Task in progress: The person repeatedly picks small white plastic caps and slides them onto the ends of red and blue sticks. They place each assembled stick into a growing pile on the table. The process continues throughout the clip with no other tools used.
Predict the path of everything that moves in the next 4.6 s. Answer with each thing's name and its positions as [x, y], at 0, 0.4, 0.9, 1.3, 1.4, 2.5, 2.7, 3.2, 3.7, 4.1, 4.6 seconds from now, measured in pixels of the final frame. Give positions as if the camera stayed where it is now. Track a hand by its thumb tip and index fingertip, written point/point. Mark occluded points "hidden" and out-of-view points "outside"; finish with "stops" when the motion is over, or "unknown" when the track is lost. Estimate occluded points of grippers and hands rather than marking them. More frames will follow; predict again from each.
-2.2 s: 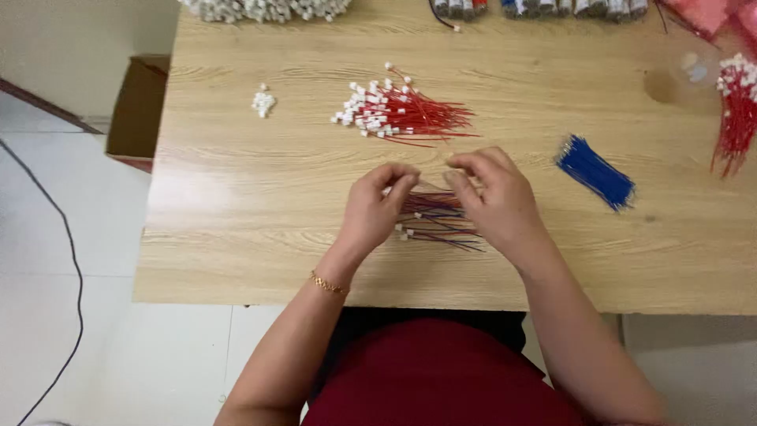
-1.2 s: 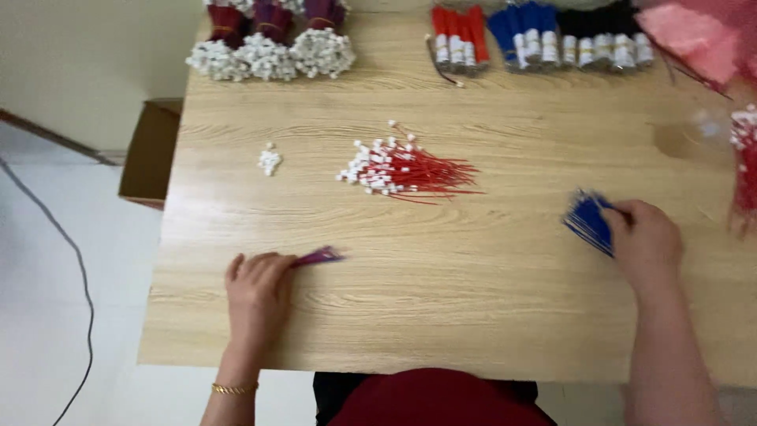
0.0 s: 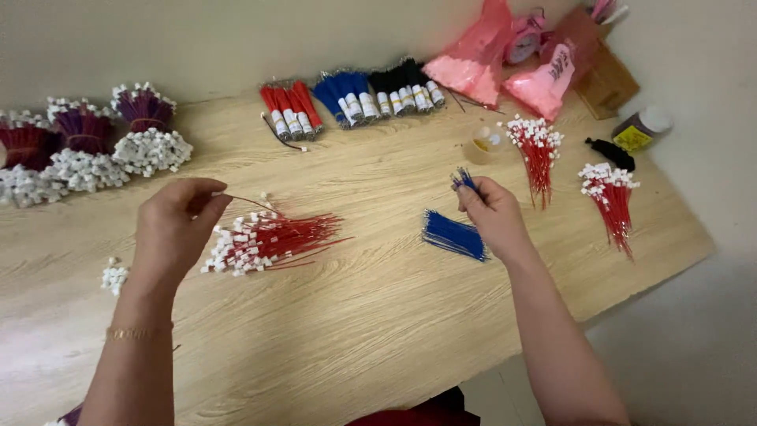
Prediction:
small bunch of blue wires: [468, 186] [397, 228] [332, 282] [340, 274] [341, 274] [331, 289] [329, 289] [313, 313] [356, 256] [340, 277] [333, 296]
red wire with white cap: hidden hidden [316, 295] [339, 312] [335, 310] [309, 293] [312, 292] [302, 322] [314, 340] [323, 326] [323, 326]
red wire with white cap: hidden [293, 331] [297, 345] [309, 342] [312, 341] [322, 337] [325, 336] [295, 320] [295, 320] [302, 304] [291, 335]
red wire with white cap: [246, 200] [211, 206] stops
left hand: [221, 201]/[221, 184] [295, 260]/[297, 247] [303, 285]/[303, 274] [306, 289]/[308, 280] [304, 289]/[305, 276] [290, 296]/[295, 279] [292, 296]/[295, 280] [293, 316]/[294, 304] [282, 305]/[280, 293] [291, 288]/[289, 284] [296, 318]/[293, 305]
right hand: [460, 187]/[459, 198] [380, 232]/[383, 234] [314, 290]/[314, 288] [321, 287]/[322, 286] [323, 284]/[325, 284] [314, 300]/[321, 297] [316, 298]/[325, 298] [300, 318]/[304, 313] [357, 259]/[350, 267] [332, 287]/[332, 289] [314, 306]/[317, 303]

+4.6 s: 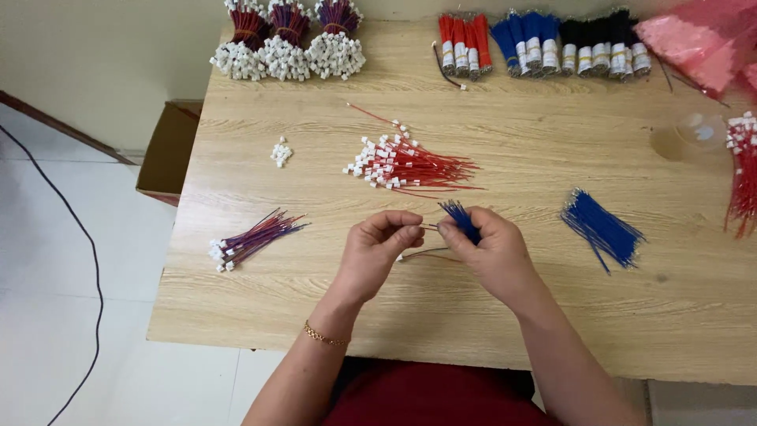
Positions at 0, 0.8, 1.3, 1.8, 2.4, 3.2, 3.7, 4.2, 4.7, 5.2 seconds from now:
small bunch of blue wires: [462, 221] [449, 224] [450, 229] [445, 228] [520, 179] [501, 198] [486, 176] [475, 200] [478, 212] [468, 213]
red wire with white cap: [431, 228] [425, 227] [428, 231] [428, 237] [427, 244] stops
red wire with white cap: [371, 114] [371, 114] [371, 114] [371, 114] [371, 114] [372, 111] [408, 110] [446, 193] [443, 213] [440, 208]
left hand: [417, 232]/[418, 220] [412, 230]/[415, 216] [413, 232]/[416, 221] [422, 233]/[424, 225] [391, 215]/[386, 201] [398, 118]/[400, 113] [415, 113]/[411, 107] [440, 197]/[441, 183] [439, 208]/[440, 200] [422, 203]/[428, 192]
right hand: [442, 223]/[445, 222] [432, 231]/[437, 226] [433, 232]/[438, 230] [431, 231]/[436, 231] [516, 182]/[496, 190] [502, 202]/[493, 203] [483, 183]/[478, 187] [462, 196]/[457, 198] [458, 215]/[457, 209] [448, 218]/[449, 216]

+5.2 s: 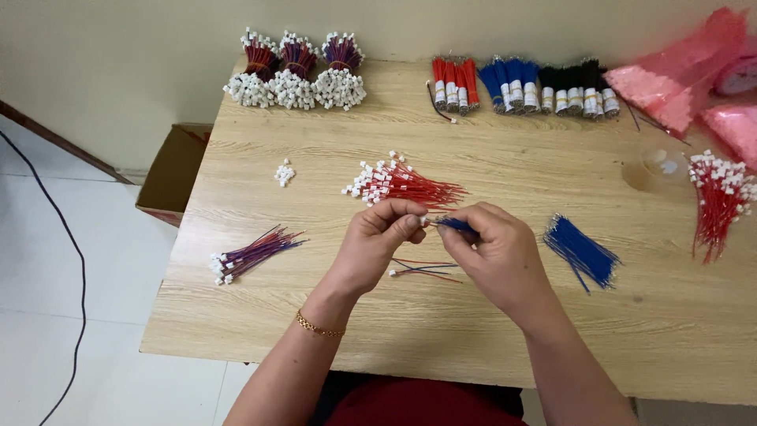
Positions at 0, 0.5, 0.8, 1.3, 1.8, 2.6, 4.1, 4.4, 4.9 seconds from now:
small bunch of blue wires: [458, 225] [458, 224] [454, 224] [447, 220] [433, 224] [476, 193] [459, 235] [445, 242] [433, 236]
red wire with white cap: [433, 221] [433, 222] [432, 222] [429, 222] [415, 228] [422, 271] stops
red wire with white cap: hidden hidden hidden hidden hidden [403, 166] [428, 229] [421, 233] [412, 234]
left hand: [417, 218]/[423, 208] [416, 218]/[420, 210] [416, 219]/[420, 210] [417, 217]/[420, 210] [406, 222]/[408, 214] [396, 155]/[403, 144] [410, 226]/[417, 214] [404, 225]/[412, 218] [394, 219]/[402, 227]
right hand: [440, 229]/[442, 227] [441, 227]/[445, 228] [440, 227]/[441, 229] [432, 223]/[435, 222] [416, 222]/[418, 220] [473, 193]/[465, 198] [438, 235]/[439, 237] [426, 242]/[429, 242] [417, 233]/[424, 237]

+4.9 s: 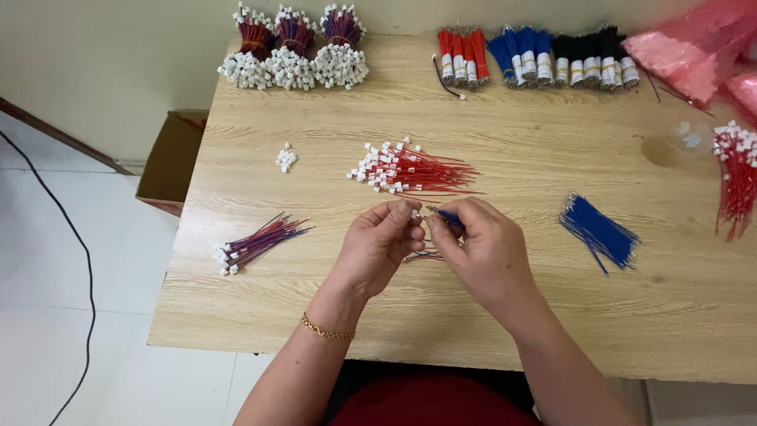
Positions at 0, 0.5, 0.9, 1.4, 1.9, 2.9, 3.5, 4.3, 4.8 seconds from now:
small bunch of blue wires: [450, 219] [448, 213] [472, 200] [509, 177] [498, 177] [479, 221] [462, 219] [455, 220] [506, 188]
red wire with white cap: [425, 218] [429, 214] [426, 242] [446, 260] stops
red wire with white cap: hidden hidden hidden hidden [412, 139] [434, 236] [434, 218] [435, 222] [434, 244]
left hand: [406, 202]/[414, 211] [421, 202]/[424, 210] [410, 220]/[409, 225] [409, 139]/[397, 136] [416, 124]/[415, 116] [429, 221]/[427, 207] [414, 212]/[426, 203] [423, 217]/[432, 210] [399, 226]/[401, 215]
right hand: [432, 217]/[440, 220] [431, 210]/[440, 214] [463, 195]/[452, 201] [502, 176]/[498, 185] [487, 176]/[481, 178] [452, 224]/[455, 222] [444, 223]/[449, 222] [442, 220]/[449, 224] [494, 184]/[479, 193]

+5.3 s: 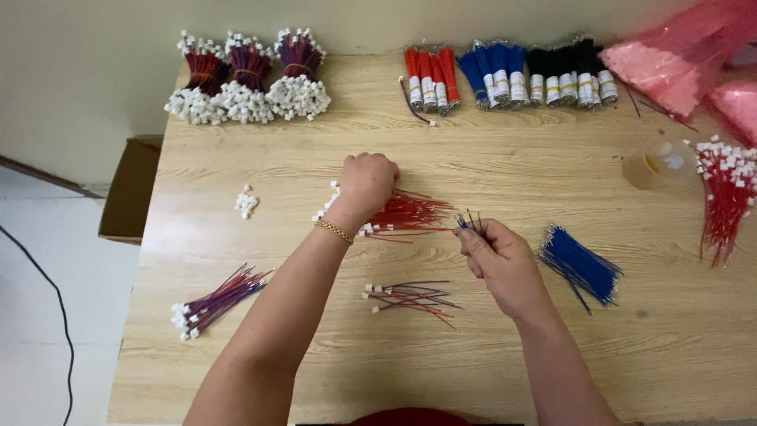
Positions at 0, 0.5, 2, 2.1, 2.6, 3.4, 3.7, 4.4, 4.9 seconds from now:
small bunch of blue wires: [472, 227] [468, 231] [445, 292] [444, 292] [420, 275] [456, 218] [452, 223] [447, 284] [453, 307]
red wire with white cap: hidden [409, 192] [416, 278] [417, 278] [405, 282] [411, 289] [411, 289] hidden hidden
red wire with white cap: hidden hidden hidden hidden hidden hidden [379, 185] [421, 261] [441, 270]
left hand: [384, 181]/[389, 181] [408, 194]/[414, 188] [398, 284]/[408, 264] [400, 284]/[408, 264] [393, 283]/[396, 266] [373, 175]/[376, 173] [369, 175]/[375, 174] [409, 274]/[415, 261] [395, 274]/[410, 264]
right hand: [464, 228]/[462, 242] [456, 227]/[454, 236] [424, 292]/[429, 290] [423, 293]/[431, 291] [408, 283]/[415, 285] [457, 218]/[451, 228] [454, 224]/[446, 231] [435, 282]/[433, 280] [430, 303]/[433, 302]

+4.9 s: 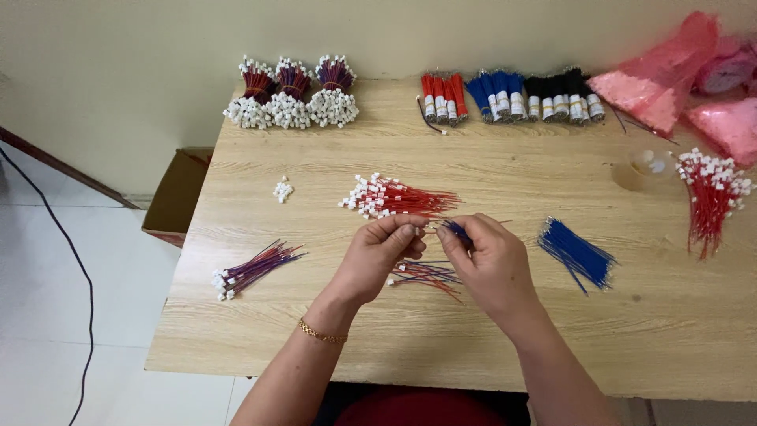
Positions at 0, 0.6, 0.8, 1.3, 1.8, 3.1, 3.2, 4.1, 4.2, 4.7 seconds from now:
small bunch of blue wires: [458, 233] [453, 233] [449, 232] [439, 227] [470, 191] [458, 223] stops
red wire with white cap: [450, 227] [430, 234] [431, 234] [421, 248] [422, 255] [422, 255] [422, 255] hidden hidden hidden
red wire with white cap: hidden hidden hidden hidden [379, 177] [432, 220] stops
left hand: [411, 227]/[424, 220] [412, 229]/[424, 224] [412, 228]/[424, 223] [406, 240]/[412, 234] [376, 179]/[377, 167] [425, 217]/[428, 213] [426, 221]/[429, 215] [416, 221]/[426, 213] stops
right hand: [440, 228]/[442, 231] [439, 233]/[439, 234] [435, 233]/[437, 231] [429, 232]/[430, 235] [469, 192]/[463, 201] [439, 222]/[437, 220] [442, 224]/[440, 221] [442, 227]/[445, 227] stops

